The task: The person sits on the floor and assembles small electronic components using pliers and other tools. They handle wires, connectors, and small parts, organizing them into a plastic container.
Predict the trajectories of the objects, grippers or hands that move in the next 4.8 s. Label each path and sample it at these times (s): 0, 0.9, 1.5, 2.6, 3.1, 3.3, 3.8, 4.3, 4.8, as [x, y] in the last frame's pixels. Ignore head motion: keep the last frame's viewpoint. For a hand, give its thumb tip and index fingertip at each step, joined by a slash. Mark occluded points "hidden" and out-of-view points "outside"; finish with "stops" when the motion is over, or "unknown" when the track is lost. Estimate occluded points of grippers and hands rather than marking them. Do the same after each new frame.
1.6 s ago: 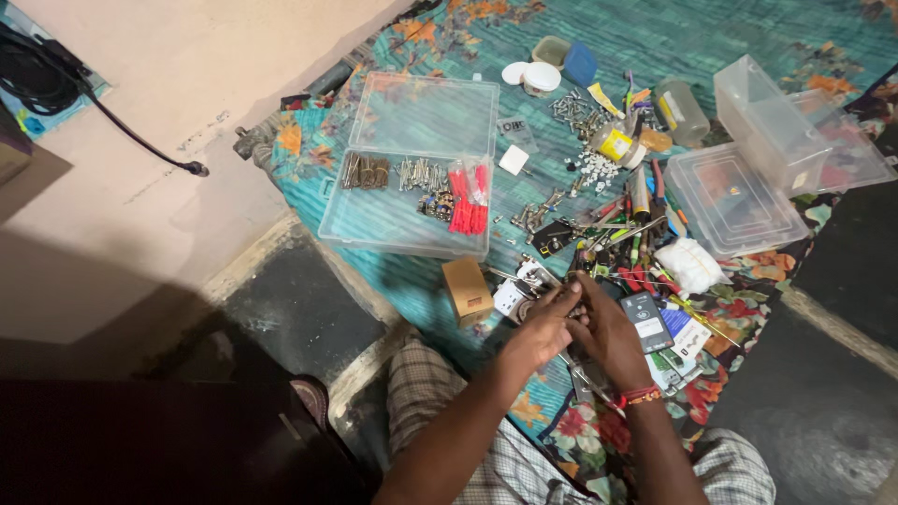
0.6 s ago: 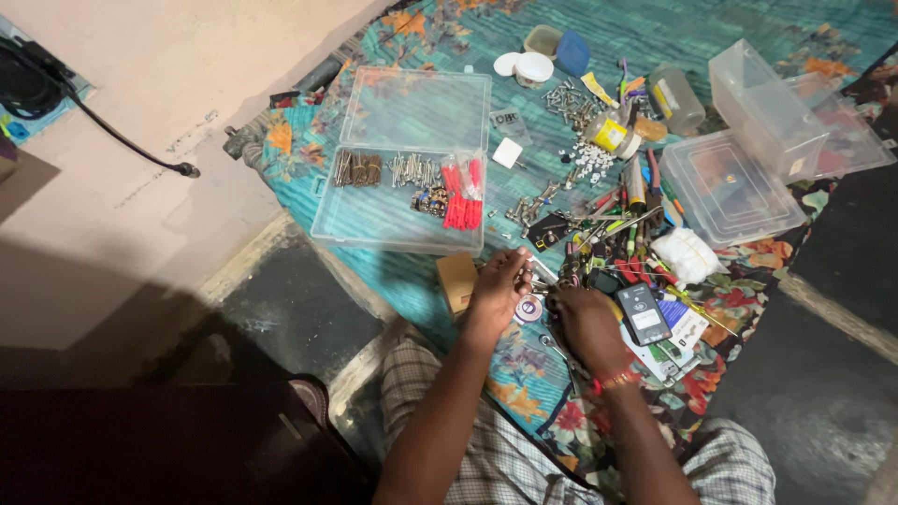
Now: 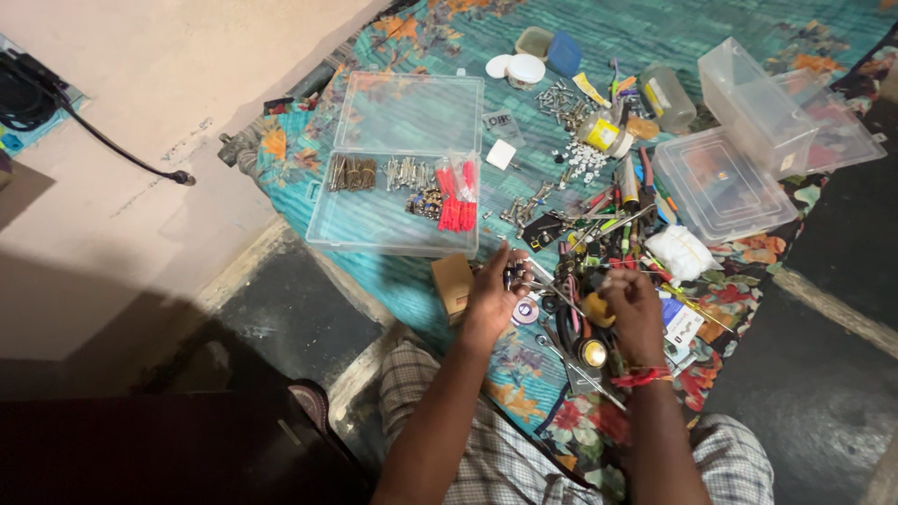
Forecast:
bunch of small electronic components: [514, 275] [553, 301] [571, 308] [554, 284] [541, 277] [538, 271] [532, 270] [533, 272] [551, 287]
black phone with white label: [637, 311] [637, 311] [637, 311] [631, 345] [638, 353] [641, 357] [641, 357] [641, 357] hidden
round yellow tin: [598, 309] [598, 309] [598, 309] [598, 309] [599, 302] [635, 314] [587, 374] [591, 373] [595, 384]
left hand: [502, 246]/[519, 258] [543, 269]/[560, 278] [567, 283]/[589, 289] [549, 262]/[556, 260] [532, 252]/[540, 251] [528, 246]/[537, 244] [520, 248]/[530, 245] [525, 246]/[534, 244] [550, 259]/[559, 266]
right hand: [611, 286]/[611, 277] [559, 327]/[559, 282] [567, 326]/[582, 280] [622, 371]/[643, 334] [595, 318]/[599, 298] [647, 310]/[642, 306] [590, 367]/[587, 362] [587, 383]/[593, 372] [614, 366]/[615, 362]

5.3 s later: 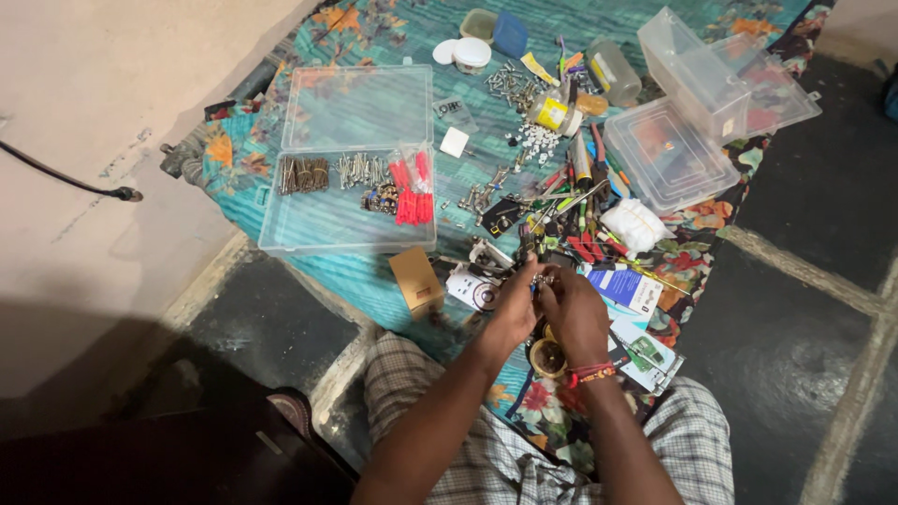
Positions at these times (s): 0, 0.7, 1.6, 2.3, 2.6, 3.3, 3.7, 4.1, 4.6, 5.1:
bunch of small electronic components: [539, 285] [515, 271] [526, 281] [532, 284] [533, 282] [536, 286] [540, 286] [539, 277] [538, 281] [513, 265]
left hand: [530, 258]/[553, 267] [506, 241]/[524, 254] [512, 250]/[533, 263] [520, 254]/[536, 265] [519, 251]/[540, 266] [528, 255]/[552, 258] [534, 263]/[543, 261] [549, 276]/[551, 262] [546, 278]/[548, 263] [504, 254]/[504, 241]
right hand: [544, 287]/[553, 274] [560, 313]/[558, 298] [556, 303]/[562, 291] [534, 283]/[539, 268] [530, 304]/[538, 262] [527, 304]/[532, 251] [531, 301]/[542, 244] [533, 298]/[552, 242] [534, 300]/[548, 242] [531, 269]/[541, 224]

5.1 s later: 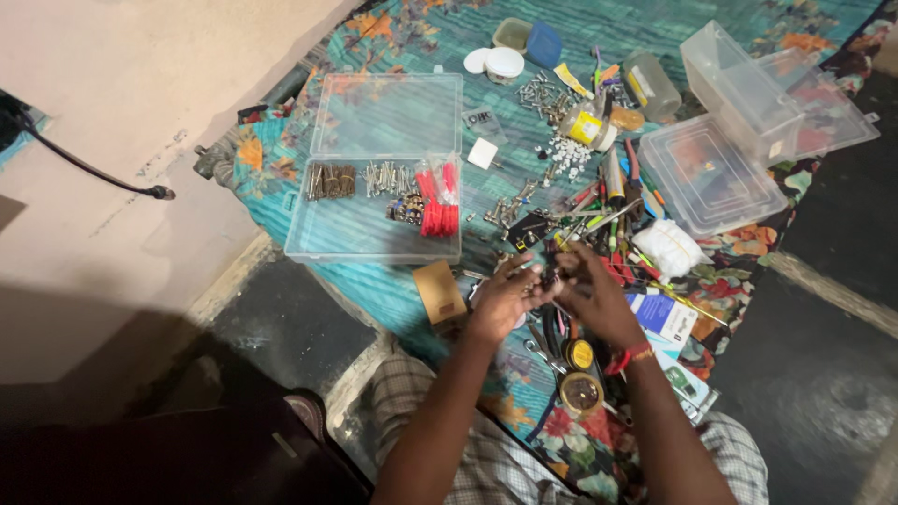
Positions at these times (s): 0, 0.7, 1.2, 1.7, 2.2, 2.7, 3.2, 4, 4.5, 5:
bunch of small electronic components: [540, 283] [515, 273] [517, 273] [555, 288] [568, 305] [545, 281] [538, 280] [539, 280] [533, 280] [521, 279]
bunch of red-handled screwdrivers: [619, 269] [619, 269] [619, 269] [619, 269] [619, 269] [624, 252] [666, 258] [702, 275] [689, 284] [689, 284]
left hand: [531, 272]/[532, 257] [518, 258]/[520, 248] [520, 258]/[521, 248] [554, 275]/[557, 267] [574, 293]/[577, 283] [547, 269]/[547, 260] [543, 265]/[544, 258] [541, 266]/[541, 258] [536, 264]/[537, 254] [523, 262]/[523, 254]
right hand: [559, 290]/[573, 244] [552, 232]/[546, 221] [549, 229]/[547, 219] [569, 278]/[568, 271] [586, 304]/[586, 286] [606, 277]/[604, 253] [675, 272]/[680, 267] [664, 281]/[663, 269] [657, 301]/[653, 299] [587, 293]/[594, 275]

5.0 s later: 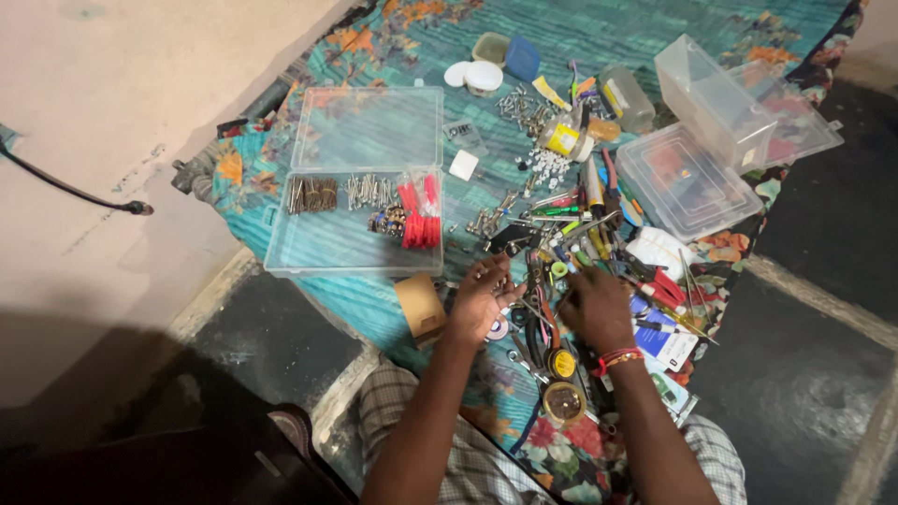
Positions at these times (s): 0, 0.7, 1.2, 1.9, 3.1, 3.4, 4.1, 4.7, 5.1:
bunch of small electronic components: [501, 286] [498, 284] [504, 288] [517, 295] [508, 286] [510, 287] [518, 294] [524, 297] [518, 293]
left hand: [502, 269]/[501, 261] [498, 268]/[499, 261] [504, 273]/[502, 267] [513, 275]/[511, 270] [508, 272]/[507, 263] [511, 275]/[508, 267] [515, 275]/[515, 267] stops
right hand: [565, 297]/[572, 280] [553, 277]/[558, 267] [561, 267]/[567, 265] [515, 292]/[524, 285] [557, 231]/[559, 227] [549, 250]/[549, 246] [527, 291]/[536, 289] [539, 300]/[533, 288] [571, 246]/[570, 243]

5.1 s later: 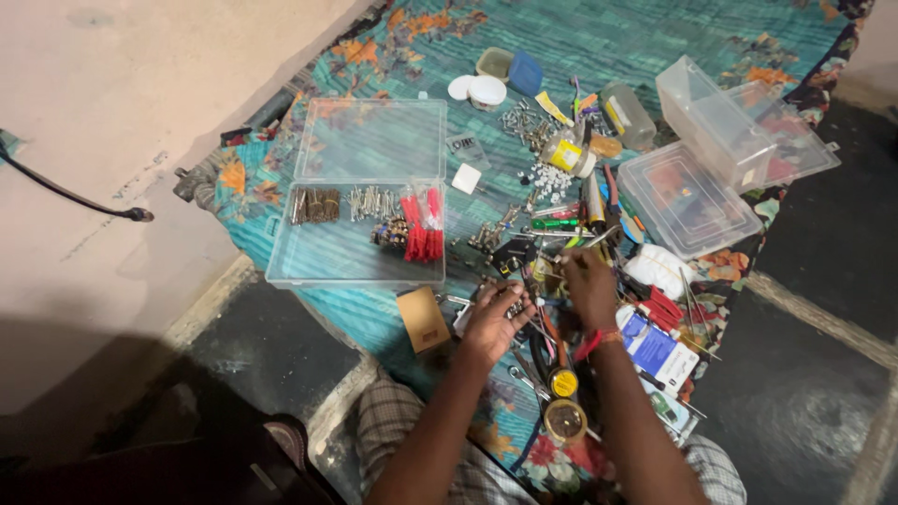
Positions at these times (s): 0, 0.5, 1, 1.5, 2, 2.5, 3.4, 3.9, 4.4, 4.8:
bunch of small electronic components: [515, 307] [516, 301] [516, 303] [495, 286] [485, 287] [489, 285] [526, 306] [533, 304] [524, 305] [524, 307]
left hand: [515, 292]/[515, 286] [512, 289]/[515, 280] [519, 287]/[519, 282] [490, 272]/[489, 267] [481, 271]/[478, 266] [485, 272]/[483, 266] [523, 291]/[523, 283] [530, 292]/[534, 286] [516, 286]/[532, 286] [519, 286]/[528, 284]
right hand: [568, 261]/[567, 258] [552, 242]/[549, 223] [565, 292]/[554, 278] [575, 297]/[569, 283] [573, 278]/[568, 250] [574, 235]/[576, 228] [571, 299]/[571, 300] [543, 303]/[551, 298] [525, 310]/[534, 299] [536, 311]/[538, 301]

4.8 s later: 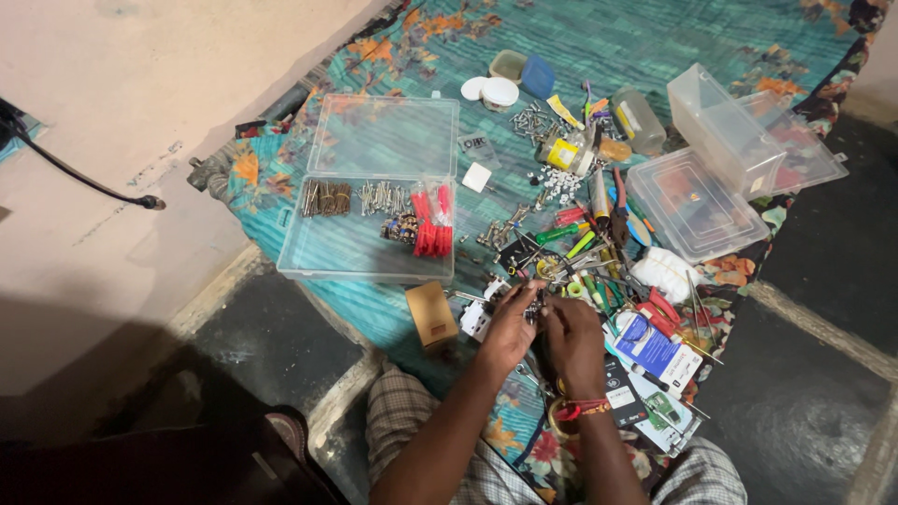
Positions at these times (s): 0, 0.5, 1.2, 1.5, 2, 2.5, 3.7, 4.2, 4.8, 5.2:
bunch of small electronic components: [535, 307] [535, 308] [532, 304] [493, 289] [491, 289] [496, 291] [506, 289] [506, 293] [512, 292] [513, 288]
left hand: [530, 286]/[539, 285] [533, 287]/[536, 283] [527, 287]/[532, 286] [487, 274]/[487, 268] [486, 272]/[489, 267] [491, 278]/[493, 270] [500, 275]/[503, 270] [503, 276]/[504, 270] [504, 277]/[505, 276] [496, 271]/[507, 274]
right hand: [547, 311]/[550, 301] [534, 333]/[543, 279] [558, 302]/[557, 290] [577, 291]/[578, 283] [523, 268]/[527, 265] [523, 270]/[524, 265] [498, 313]/[507, 304] [498, 310]/[507, 309] [521, 281]/[530, 288] [513, 288]/[526, 287]

